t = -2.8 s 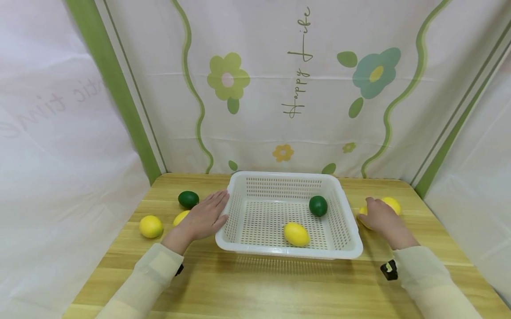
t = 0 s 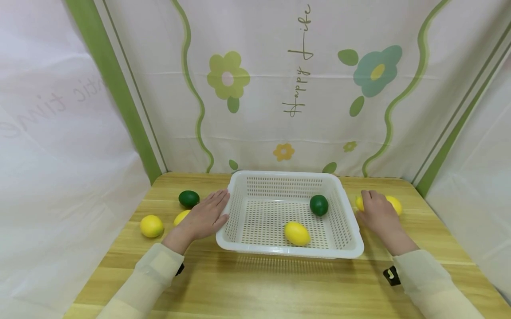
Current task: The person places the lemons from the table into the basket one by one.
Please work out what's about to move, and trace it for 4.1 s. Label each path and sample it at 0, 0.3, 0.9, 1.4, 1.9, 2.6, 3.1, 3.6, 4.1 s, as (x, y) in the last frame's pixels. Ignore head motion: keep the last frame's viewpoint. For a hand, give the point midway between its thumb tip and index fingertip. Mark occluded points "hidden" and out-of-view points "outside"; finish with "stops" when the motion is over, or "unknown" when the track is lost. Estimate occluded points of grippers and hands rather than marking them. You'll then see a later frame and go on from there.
yellow lemon: (366, 204) (365, 201) (366, 196) (365, 191) (359, 190) (345, 189) (332, 192) (321, 197) (314, 202)
right hand: (364, 204) (364, 202) (365, 198) (364, 193) (358, 192) (343, 191) (330, 194) (318, 200) (312, 206)

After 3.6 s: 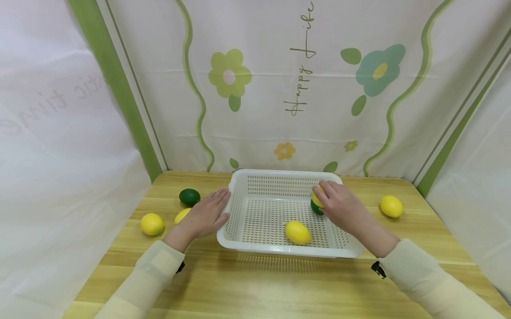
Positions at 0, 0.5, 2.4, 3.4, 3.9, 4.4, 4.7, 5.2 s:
yellow lemon: (322, 197) (315, 202) (313, 215) (306, 222) stops
right hand: (319, 199) (313, 205) (310, 218) (316, 210) (323, 206) (333, 200) (340, 197) (357, 193)

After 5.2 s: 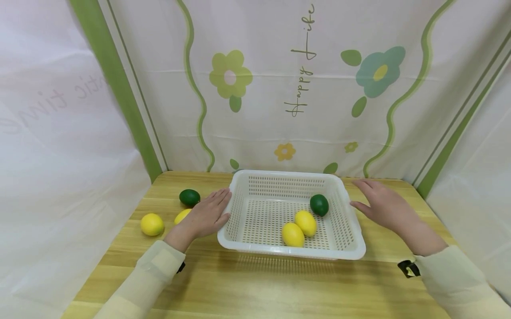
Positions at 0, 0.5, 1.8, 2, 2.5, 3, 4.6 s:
right hand: (356, 195) (377, 189) (392, 192) (392, 192) (393, 195) (393, 201) (392, 207)

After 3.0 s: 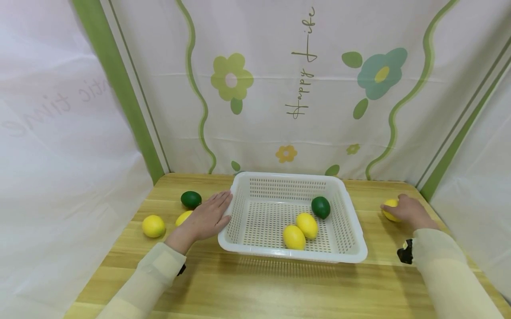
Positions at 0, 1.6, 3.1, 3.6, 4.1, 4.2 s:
yellow lemon: (393, 210) (392, 210) (396, 203) (397, 201) stops

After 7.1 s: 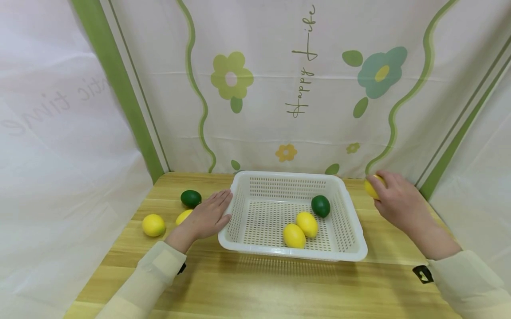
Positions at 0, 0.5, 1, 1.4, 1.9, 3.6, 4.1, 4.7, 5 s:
yellow lemon: (376, 187) (368, 188) (354, 192) (343, 198) (334, 207) (325, 225) (325, 228) (320, 236) (320, 236)
right hand: (378, 188) (370, 190) (354, 194) (345, 201) (335, 209) (323, 229) (324, 232) (326, 227) (326, 225)

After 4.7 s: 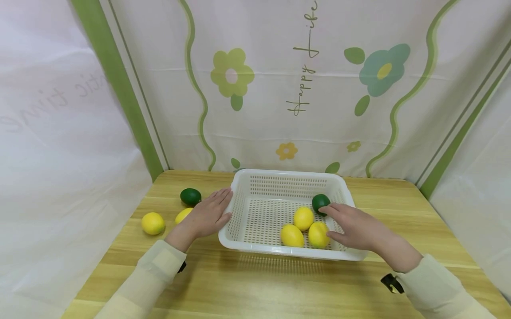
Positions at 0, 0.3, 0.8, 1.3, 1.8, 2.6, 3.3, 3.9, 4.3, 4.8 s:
right hand: (326, 225) (327, 224) (329, 221) (338, 218) (347, 223) (356, 233) stops

